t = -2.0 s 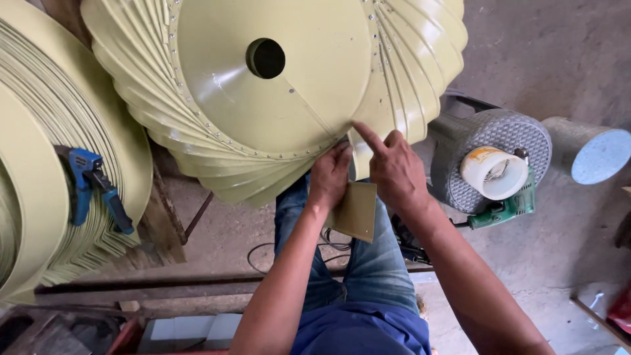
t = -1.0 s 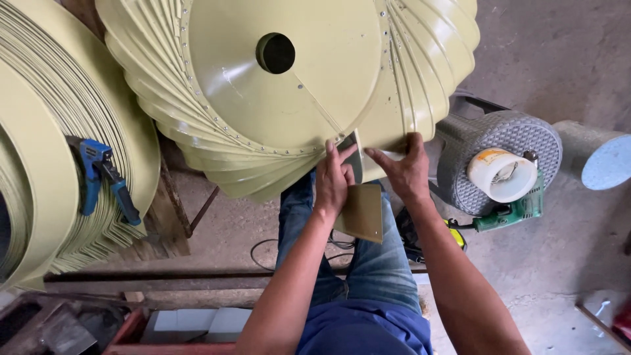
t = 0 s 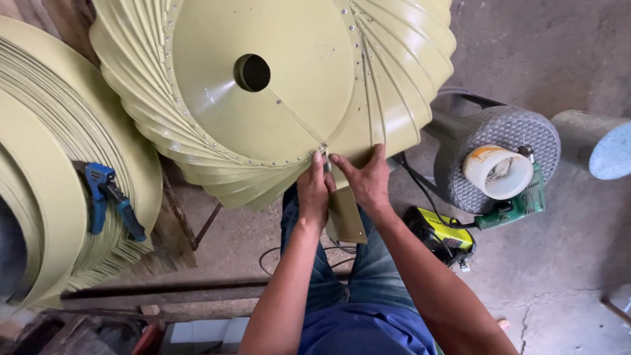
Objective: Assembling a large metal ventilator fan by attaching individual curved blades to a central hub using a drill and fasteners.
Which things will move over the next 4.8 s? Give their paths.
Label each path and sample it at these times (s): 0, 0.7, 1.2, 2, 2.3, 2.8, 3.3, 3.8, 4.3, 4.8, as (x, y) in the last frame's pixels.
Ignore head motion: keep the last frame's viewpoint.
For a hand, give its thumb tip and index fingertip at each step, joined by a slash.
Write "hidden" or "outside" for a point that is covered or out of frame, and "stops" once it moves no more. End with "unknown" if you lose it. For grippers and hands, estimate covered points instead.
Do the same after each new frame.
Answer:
green electric drill: (523, 203) (523, 203) (523, 203) (523, 203) (523, 203) (523, 203) (523, 203) (532, 193) (539, 186) (552, 183)
pale green ventilator fan assembly: (262, 74) (257, 74) (254, 75) (254, 75) (250, 76) (249, 74) (256, 77) (243, 69) (263, 62) (273, 73)
curved pale green fan blade: (353, 143) (347, 145) (347, 147) (347, 146) (353, 144) (355, 137) (371, 124) (353, 130) (359, 136) (355, 141)
curved green blade with grey underside: (346, 215) (344, 214) (332, 222) (336, 220) (359, 223) (370, 234) (370, 234) (370, 234) (416, 210) (405, 209)
left hand: (313, 153)/(334, 159) (310, 155)/(327, 154) (326, 163)/(333, 170) (328, 163)/(333, 169) (342, 161)/(349, 172) (330, 161)/(325, 167) (313, 148)/(293, 123) (341, 164)/(331, 159) (359, 145)/(351, 167) (346, 144)/(341, 174)
right hand: (334, 158)/(366, 148) (375, 145)/(390, 138) (374, 142)/(382, 149) (379, 139)/(378, 146) (379, 132)/(371, 143) (363, 135)/(364, 141) (387, 130)/(395, 136) (377, 147)/(391, 140) (513, 206)/(515, 210) (536, 204)/(526, 204)

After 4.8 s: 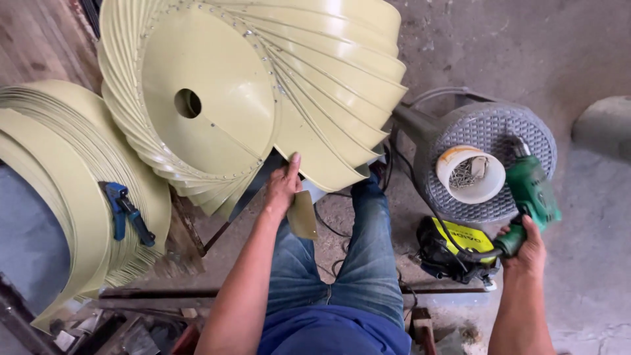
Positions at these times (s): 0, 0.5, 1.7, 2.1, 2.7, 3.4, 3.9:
green electric drill: (530, 192) (475, 224) (264, 126) (258, 124) (272, 116) (348, 163) (591, 269)
pale green ventilator fan assembly: (222, 97) (228, 100) (249, 107) (249, 106) (251, 100) (242, 104) (221, 101)
curved pale green fan blade: (309, 153) (322, 155) (346, 160) (348, 159) (349, 154) (341, 159) (316, 165)
curved green blade with grey underside: (302, 215) (280, 221) (292, 221) (294, 222) (289, 216) (284, 223) (311, 242)
left hand: (297, 156)/(298, 185) (308, 166)/(315, 168) (329, 177)/(333, 159) (329, 179)/(338, 161) (330, 165)/(325, 154) (325, 178)/(330, 160) (307, 172)/(307, 194)
right hand: (527, 216)/(520, 217) (478, 257)/(486, 222) (272, 152)/(298, 116) (269, 146)/(295, 113) (274, 142)/(309, 110) (345, 185)/(385, 154) outside/(599, 262)

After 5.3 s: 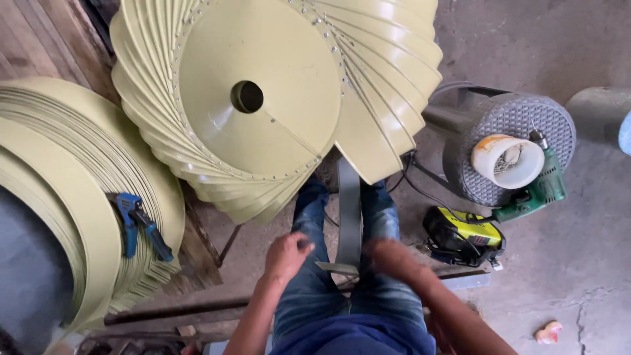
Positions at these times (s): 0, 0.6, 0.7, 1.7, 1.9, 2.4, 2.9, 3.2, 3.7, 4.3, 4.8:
pale green ventilator fan assembly: (262, 91) (264, 86) (265, 83) (271, 85) (273, 91) (271, 86) (274, 84) (275, 89) stops
curved pale green fan blade: (365, 146) (353, 151) (351, 154) (365, 154) (351, 174) (348, 159) (354, 168) (354, 168) (356, 171) (351, 158) (351, 158)
left hand: (312, 246)/(305, 239) (321, 55)/(297, 16) (321, 52)/(299, 15) (322, 56)/(300, 20) (322, 56)/(301, 21) (319, 59)/(299, 22) (337, 94)/(318, 54) (331, 94)/(322, 60) (329, 89)/(307, 44) (265, 61)/(250, 26) (208, 70)/(183, 47)
right hand: (377, 254)/(377, 250) (347, 140)/(375, 145) (351, 143)/(370, 155) (379, 136)/(387, 143) (361, 150)/(372, 160) (361, 148)/(370, 149) (352, 128)/(361, 119) (352, 121)/(356, 121) (350, 122)/(354, 124) (371, 155)/(366, 147) (370, 170)/(366, 159)

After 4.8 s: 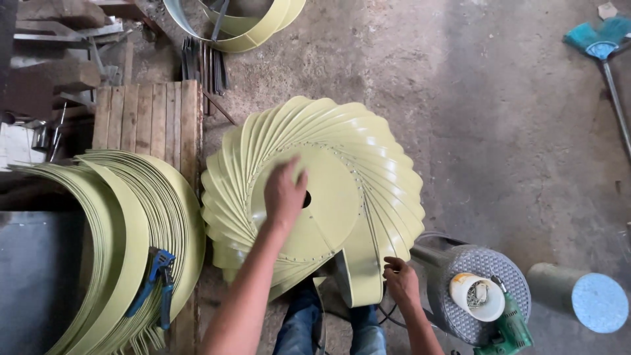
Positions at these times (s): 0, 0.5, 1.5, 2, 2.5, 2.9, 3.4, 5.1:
left hand: (305, 173)/(296, 159) outside (251, 353)/(251, 354) (268, 341)/(265, 341) (261, 354)/outside (268, 334)/(267, 334) (264, 336)/(264, 342) outside
right hand: (388, 269)/(384, 260) outside outside outside outside outside outside unknown

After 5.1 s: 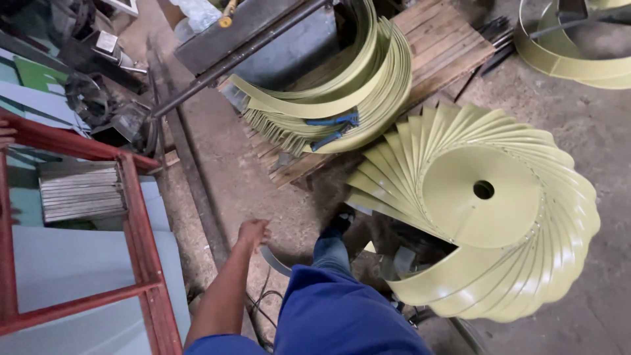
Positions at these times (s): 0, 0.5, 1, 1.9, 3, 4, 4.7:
pale green ventilator fan assembly: (481, 202) (481, 202) (481, 202) (481, 202) (464, 212) (446, 209) (449, 207)
curved pale green fan blade: (439, 279) (439, 279) (439, 279) (447, 291) (436, 296) (424, 287) (424, 287)
left hand: (271, 221)/(272, 223) (294, 209)/(291, 209) (258, 249)/(257, 248) (456, 257)/(471, 237) (480, 262)/(501, 256) (475, 278)/(499, 264) (313, 252)/(307, 249)

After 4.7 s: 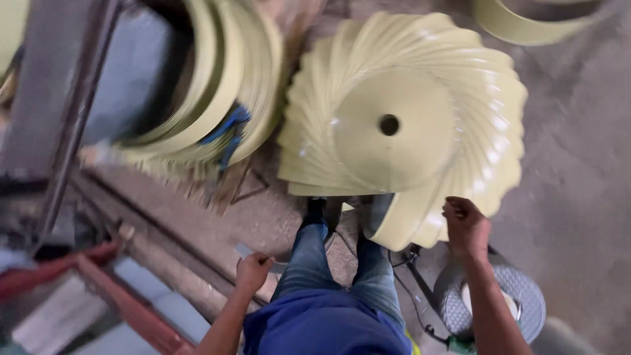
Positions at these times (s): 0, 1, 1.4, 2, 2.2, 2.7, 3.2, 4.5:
left hand: (273, 258)/(267, 257) (158, 307)/(160, 310) (131, 334)/(132, 324) outside/(2, 251) (3, 246)/(10, 243) outside outside outside
right hand: (444, 207)/(445, 201) (208, 183)/(215, 180) (168, 185)/(171, 180) outside outside (64, 154)/(64, 151) (72, 105)/(81, 109) outside

